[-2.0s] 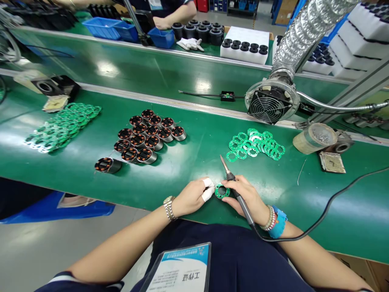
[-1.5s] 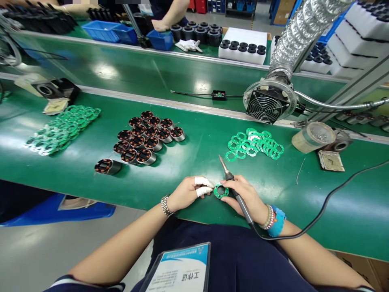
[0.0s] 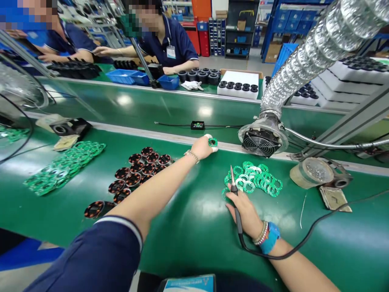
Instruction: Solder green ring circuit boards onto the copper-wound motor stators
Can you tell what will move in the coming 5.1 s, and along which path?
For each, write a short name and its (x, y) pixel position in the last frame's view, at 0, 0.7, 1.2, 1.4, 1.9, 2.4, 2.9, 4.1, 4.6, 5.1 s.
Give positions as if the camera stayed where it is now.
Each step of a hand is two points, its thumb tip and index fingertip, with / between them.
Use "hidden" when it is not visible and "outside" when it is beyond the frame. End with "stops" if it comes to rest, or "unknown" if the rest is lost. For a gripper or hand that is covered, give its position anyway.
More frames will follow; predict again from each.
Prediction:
soldering iron: (236, 208) (230, 212) (233, 229) (230, 232) (239, 249) (260, 262) (259, 251) (257, 255) (257, 254) (252, 260)
stator with green ring board: (213, 144) (113, 143) stops
copper-wound motor stator: (172, 175) (173, 172) (197, 227) (199, 225) (203, 243) (200, 241) stops
green ring circuit board: (226, 192) (223, 207) (220, 218) (219, 221) (222, 235) (224, 232) stops
left hand: (217, 151)/(212, 141) (180, 174)/(177, 167) (202, 238)/(201, 214) (199, 243)/(196, 211) (209, 256)/(208, 238) (206, 250)/(207, 230) (206, 246)/(208, 228) stops
right hand: (230, 205)/(225, 196) (228, 206)/(217, 203) (221, 227)/(219, 214) (223, 231)/(215, 222) (227, 244)/(222, 237) (242, 251)/(236, 244) (243, 247)/(238, 242) (244, 250)/(237, 247) (243, 250)/(239, 242) (242, 250)/(233, 243)

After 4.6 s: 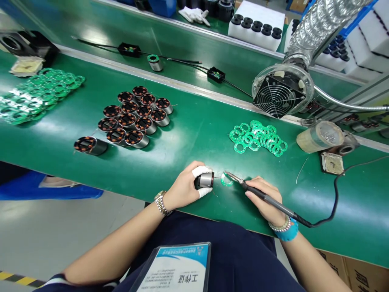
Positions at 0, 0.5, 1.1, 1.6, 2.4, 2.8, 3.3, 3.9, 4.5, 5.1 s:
soldering iron: (261, 195) (254, 200) (258, 188) (238, 181) (231, 183) (233, 181) (244, 176) (244, 173) (242, 175) (239, 188)
copper-wound motor stator: (205, 180) (205, 180) (216, 184) (213, 183) (215, 183) (219, 184) stops
green ring circuit board: (227, 179) (227, 179) (234, 184) (222, 177) (219, 182) stops
left hand: (209, 187)/(213, 174) (211, 188)/(212, 173) (222, 195)/(220, 176) (221, 192)/(218, 174) (218, 191)/(214, 175) (215, 192)/(217, 182) (215, 192)/(217, 185) (214, 192)/(216, 185) (216, 193)/(217, 187) (216, 193)/(213, 180)
right hand: (247, 191)/(244, 186) (244, 193)/(238, 186) (235, 196)/(242, 175) (220, 188)/(223, 167) (216, 193)/(214, 174) (217, 196)/(215, 175) (230, 182)/(229, 168) (229, 178)/(229, 163) (231, 178)/(226, 167) (224, 194)/(223, 177)

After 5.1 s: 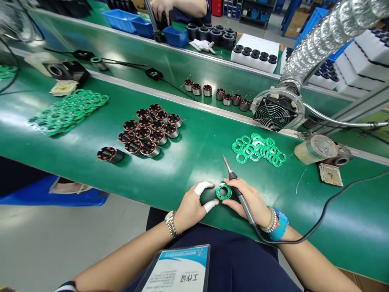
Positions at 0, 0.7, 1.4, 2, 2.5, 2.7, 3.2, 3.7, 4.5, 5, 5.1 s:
soldering iron: (240, 195) (237, 196) (238, 199) (248, 199) (259, 210) (259, 210) (239, 198) (239, 201) (251, 207) (258, 214) (259, 213)
left hand: (218, 200)/(216, 188) (206, 192)/(206, 196) (223, 194)/(218, 192) (217, 191)/(215, 191) (216, 190)/(214, 192) (216, 190)/(215, 192) (215, 190)/(214, 190) (221, 194)/(218, 193) stops
right hand: (226, 201)/(226, 184) (225, 200)/(222, 184) (227, 193)/(220, 188) (233, 193)/(228, 190) (242, 204)/(234, 201) (241, 204)/(233, 201) (229, 198)/(221, 190) (225, 200)/(224, 186) (237, 201)/(231, 192) (241, 207)/(232, 204) (242, 206)/(234, 200)

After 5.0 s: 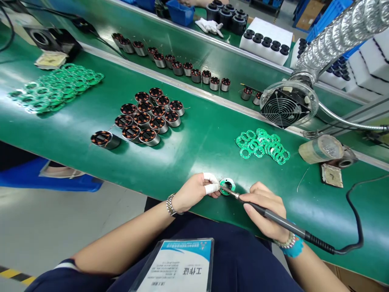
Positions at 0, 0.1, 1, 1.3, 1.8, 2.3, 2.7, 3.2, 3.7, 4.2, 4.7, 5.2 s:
soldering iron: (265, 213) (267, 212) (244, 197) (244, 198) (259, 206) (269, 215) (268, 215) (246, 196) (245, 190) (245, 192) (241, 191) (242, 193)
right hand: (247, 204)/(239, 201) (248, 203)/(241, 197) (229, 194)/(230, 181) (229, 194)/(230, 181) (243, 195)/(238, 190) (250, 206)/(242, 203) (250, 207)/(242, 203) (229, 194)/(231, 181) (231, 191)/(231, 177) (231, 189)/(231, 178) (229, 189)/(229, 179) (229, 190)/(228, 179)

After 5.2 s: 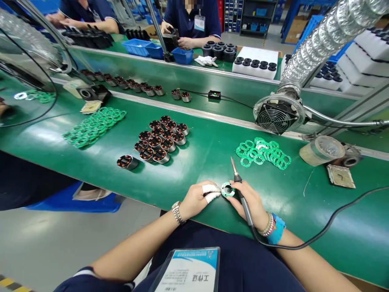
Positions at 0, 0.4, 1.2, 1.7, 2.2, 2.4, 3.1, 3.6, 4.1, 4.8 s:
left hand: (219, 194)/(220, 194) (221, 193)/(221, 195) (215, 194)/(219, 193) (221, 189)/(218, 197) (223, 190)/(219, 193) (222, 186)/(221, 188) (217, 193)/(222, 191) (220, 194)/(221, 198) stops

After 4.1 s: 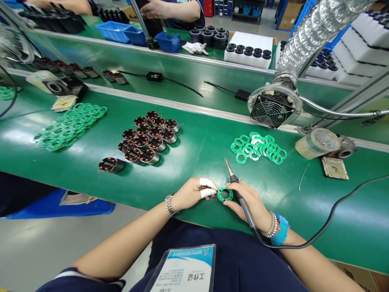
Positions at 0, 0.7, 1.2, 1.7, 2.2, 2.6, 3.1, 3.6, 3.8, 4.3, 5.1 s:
soldering iron: (241, 200) (239, 201) (255, 178) (249, 167) (250, 170) (247, 176) (246, 200) (243, 201) (245, 200) (260, 206) (271, 208)
copper-wound motor stator: (225, 195) (224, 194) (225, 193) (231, 85) (194, 103) stops
green ring circuit board: (225, 194) (224, 193) (225, 192) (231, 82) (194, 100) stops
copper-wound motor stator: (172, 126) (172, 126) (172, 126) (172, 126) (172, 126) (180, 128) (212, 193) (213, 198) (213, 201) (216, 198) (216, 197)
green ring circuit board: (241, 158) (241, 158) (241, 158) (241, 159) (239, 160) (236, 174) (233, 192) stops
left hand: (216, 192)/(216, 193) (217, 195)/(218, 196) (225, 207)/(226, 184) (225, 114)/(219, 105) (205, 112)/(199, 104) (184, 134)/(186, 133) (216, 213)/(216, 177) (219, 207)/(217, 192) (218, 208)/(217, 196) (221, 206)/(225, 193) (223, 205)/(226, 189)
right hand: (226, 202)/(226, 189) (225, 201)/(225, 189) (244, 174)/(241, 168) (244, 166)/(239, 157) (244, 167)/(239, 158) (241, 178)/(237, 168) (233, 200)/(231, 189) (230, 196)/(229, 189) (232, 196)/(232, 188) (245, 199)/(241, 196) (254, 204)/(250, 201)

